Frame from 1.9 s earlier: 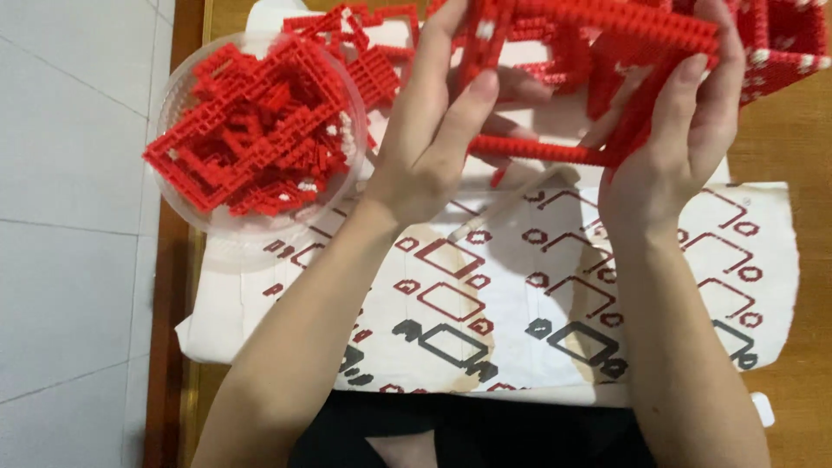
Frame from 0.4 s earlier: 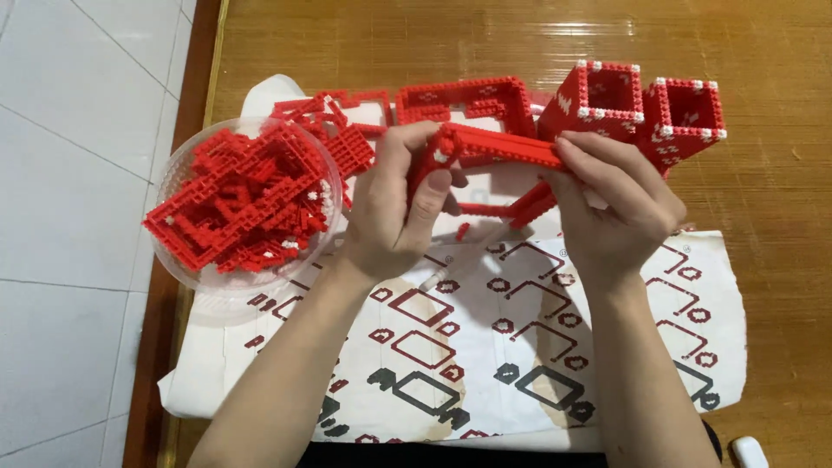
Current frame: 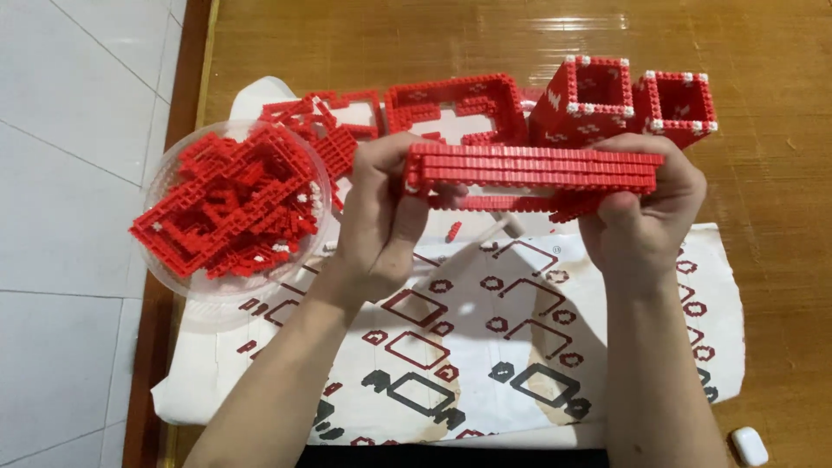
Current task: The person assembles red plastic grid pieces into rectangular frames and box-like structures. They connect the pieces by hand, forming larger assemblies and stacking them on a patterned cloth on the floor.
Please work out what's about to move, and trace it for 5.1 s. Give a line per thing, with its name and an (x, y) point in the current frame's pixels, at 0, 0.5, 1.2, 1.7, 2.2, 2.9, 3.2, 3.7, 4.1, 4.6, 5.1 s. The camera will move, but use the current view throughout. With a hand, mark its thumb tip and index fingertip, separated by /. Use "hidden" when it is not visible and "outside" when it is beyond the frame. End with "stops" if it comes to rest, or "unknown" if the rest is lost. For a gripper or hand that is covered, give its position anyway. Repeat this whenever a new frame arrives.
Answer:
red brick box with white flowers: (455, 113) (455, 113) (455, 113) (455, 113) (455, 113) (470, 122) (474, 119) (612, 131) (765, 92) (666, 91) (504, 167)
stack of red rectangular brick frames: (530, 175) (500, 190) (745, 119) (697, 83) (459, 99) (469, 105) (476, 105) (645, 130) (517, 107) (495, 232) (488, 303)
left hand: (425, 193)/(436, 158) (435, 186)/(438, 162) outside/(591, 31) outside/(594, 15) (411, 25)/(391, 36) (441, 144)/(432, 70) (444, 166)/(457, 47) (506, 226)/(555, 22) (476, 245)/(466, 43) (463, 302)/(473, 165) (428, 141)/(425, 84)
right hand: (621, 202)/(609, 139) (555, 196)/(555, 146) (808, 62)/(806, 11) (748, 52)/(747, 26) (524, 59)/(514, 37) (503, 41)/outside (549, 22)/outside (602, 221)/outside outside/(798, 72) (739, 145)/(768, 58) (530, 241)/(585, 101)

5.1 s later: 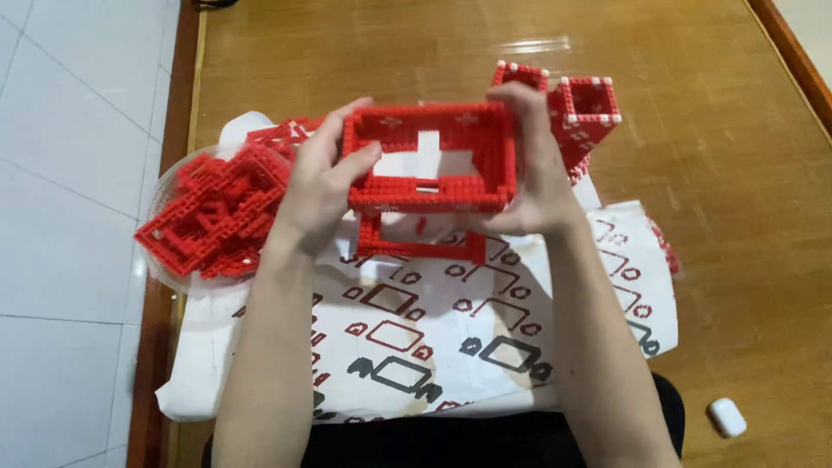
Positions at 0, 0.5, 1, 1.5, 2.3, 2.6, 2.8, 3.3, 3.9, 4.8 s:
red brick box with white flowers: (429, 159) (422, 205) (425, 209) (429, 206) (471, 134) (564, 117) (588, 120) (589, 137) (604, 123) (584, 121)
stack of red rectangular brick frames: (421, 239) (421, 239) (421, 239) (421, 239) (421, 239) (444, 222) (439, 216) (434, 211) (437, 213) (433, 238)
red U-shaped brick strip: hidden hidden hidden hidden hidden hidden hidden (451, 246) (430, 316) (430, 316)
left hand: (377, 149)/(373, 106) (375, 174)/(373, 163) (411, 206)/(385, 147) (378, 255)/(394, 151) (429, 222)/(368, 84) (441, 277)/(439, 164) (416, 248)/(436, 167) (421, 240)/(439, 197) (427, 246)/(437, 228) (436, 233)/(428, 160)
right hand: (463, 218)/(484, 105) (473, 259)/(443, 139) (470, 267)/(437, 153) (479, 257)/(441, 143) (529, 166)/(549, 70) (656, 123)/(605, 82) (670, 117)/(604, 75) (671, 118)/(609, 66) (687, 120)/(613, 71) (655, 115)/(617, 71)

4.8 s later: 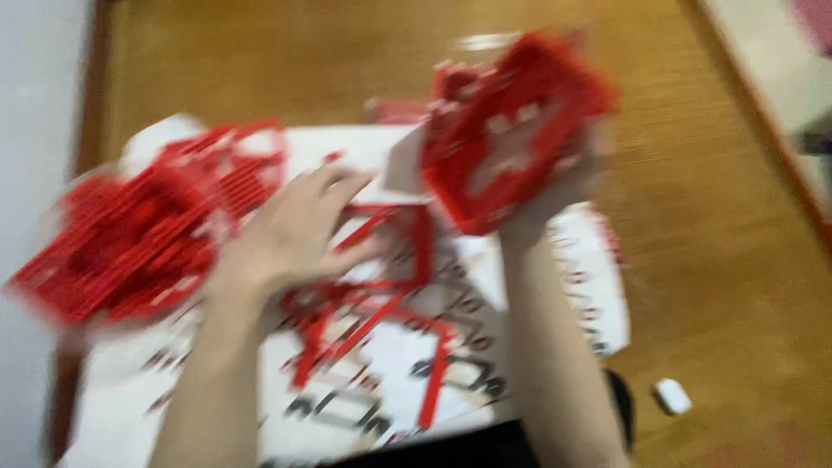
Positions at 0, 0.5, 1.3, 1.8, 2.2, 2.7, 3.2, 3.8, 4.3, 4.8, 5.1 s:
red brick box with white flowers: (517, 133) (505, 144) (432, 159) (411, 173) (414, 167) (376, 186) (368, 188) (388, 177) (399, 171) (397, 185) (385, 201)
stack of red rectangular brick frames: (370, 260) (366, 256) (362, 192) (378, 215) (373, 219) (293, 216) (340, 196) (359, 172) (377, 172) (375, 188) (366, 203)
left hand: (377, 250)/(365, 171) (359, 284)/(358, 188) (372, 231)/(336, 114) (389, 229)/(367, 135) (395, 238)/(374, 141) (301, 143)/(281, 113) (328, 159)/(326, 104) (395, 231)/(336, 98) (417, 258)/(353, 103) (427, 265)/(366, 125) (409, 262)/(349, 138)
right hand: (589, 124)/(550, 77) (577, 125)/(551, 43) (449, 164)/(455, 89) (422, 187)/(438, 108) (413, 195)/(442, 106) (370, 223)/(392, 123) (357, 213)/(386, 121) (400, 185)/(409, 97) (408, 211)/(420, 101) (402, 263)/(421, 123) (462, 278)/(416, 120)

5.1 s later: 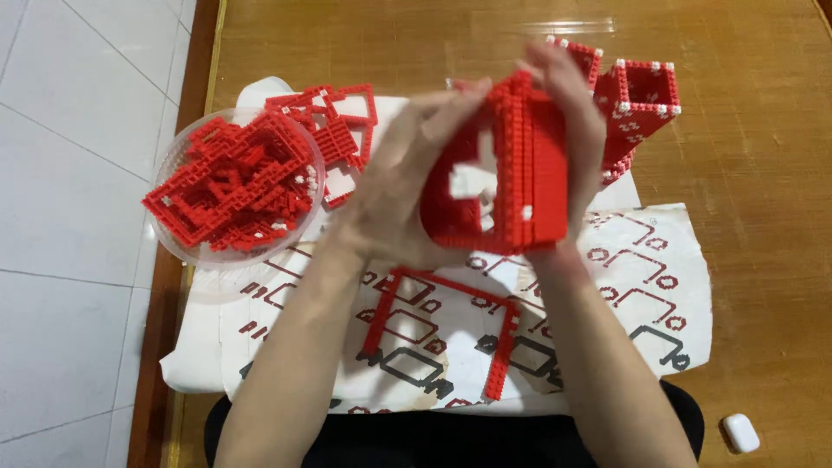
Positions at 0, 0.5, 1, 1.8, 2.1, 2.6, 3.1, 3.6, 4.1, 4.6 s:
red brick box with white flowers: (498, 166) (474, 145) (492, 124) (477, 118) (506, 102) (512, 96) (495, 121) (672, 37) (505, 87) (499, 92)
stack of red rectangular brick frames: (478, 166) (474, 133) (495, 109) (476, 102) (503, 85) (512, 83) (495, 84) (415, 77) (468, 137) (466, 138)
left hand: (499, 236)/(474, 96) (492, 210)/(453, 70) (406, 112)/(414, 56) (391, 79)/(412, 59) (406, 114)/(421, 36) (411, 144)/(397, 20) (405, 139)/(397, 40) (287, 151)/(351, 35) (407, 132)/(403, 50) (395, 125)/(393, 42)
right hand: (577, 255)/(556, 80) (496, 149)/(510, 106) (523, 137)/(544, 68) (516, 164)/(554, 72) (555, 163)/(595, 66) (564, 148)/(591, 59) (544, 146)/(586, 27) (718, 92)/(731, 50) (571, 136)/(583, 95) (559, 146)/(555, 103)

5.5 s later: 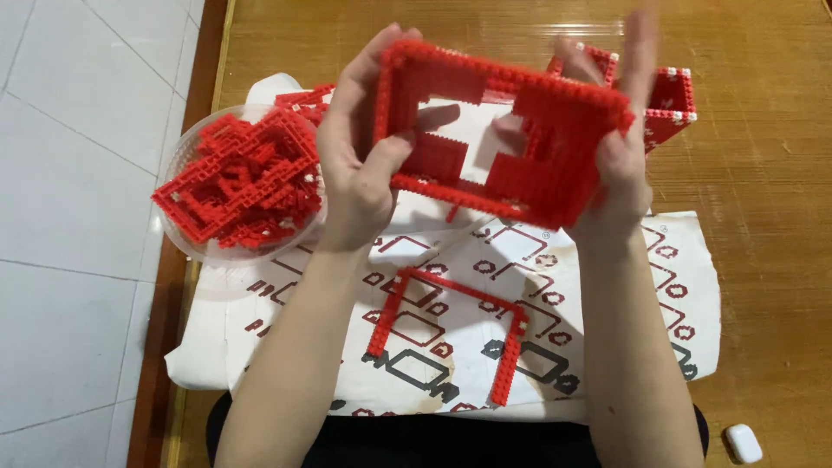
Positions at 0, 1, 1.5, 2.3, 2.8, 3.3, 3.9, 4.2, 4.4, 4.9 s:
red brick box with white flowers: (501, 134) (459, 130) (458, 147) (689, 48) (648, 73) (646, 73) (642, 75) (644, 69) (641, 77) (650, 82)
stack of red rectangular brick frames: (501, 130) (520, 58) (432, 189) (513, 207) stops
left hand: (414, 141)/(397, 38) (370, 104)/(367, 52) (390, 93)/(403, 53) (625, 6)/outside (610, 31)/outside (602, 128)/outside (590, 129)/(597, 4) (590, 125)/(596, 3) (570, 122)/(592, 1) (595, 129)/outside
right hand: (579, 143)/(621, 15) (665, 136)/(573, 78) (481, 159)/(503, 116) outside (744, 75)/(733, 26) (729, 85)/(734, 30) (708, 102)/(723, 34) (703, 98)/(721, 39) (719, 106)/(727, 40) (716, 112)/outside

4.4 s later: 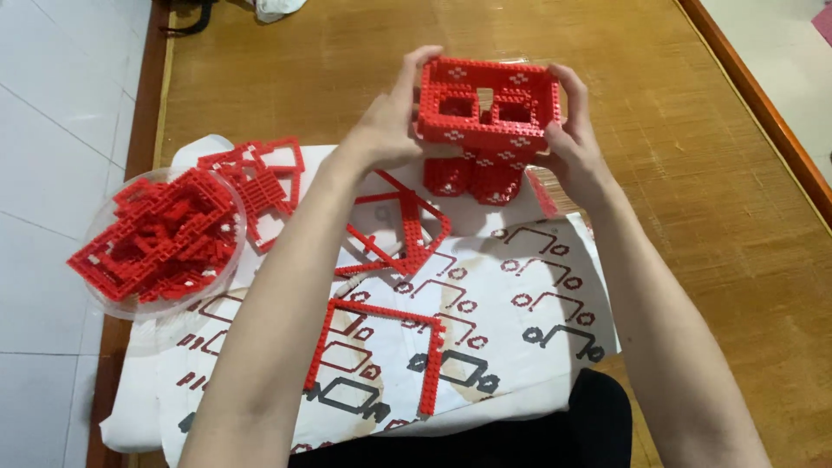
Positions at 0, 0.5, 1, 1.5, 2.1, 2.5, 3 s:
left hand: (448, 147)/(441, 51) (449, 152)/(450, 43) (469, 146)/(480, 74) (468, 150)/(477, 80) (473, 154)/(469, 94) (469, 150)/(473, 93) (473, 148)/(484, 99)
right hand: (543, 124)/(547, 72) (533, 129)/(547, 40) (495, 148)/(494, 81) (553, 140)/(551, 71) (540, 147)/(549, 89) stops

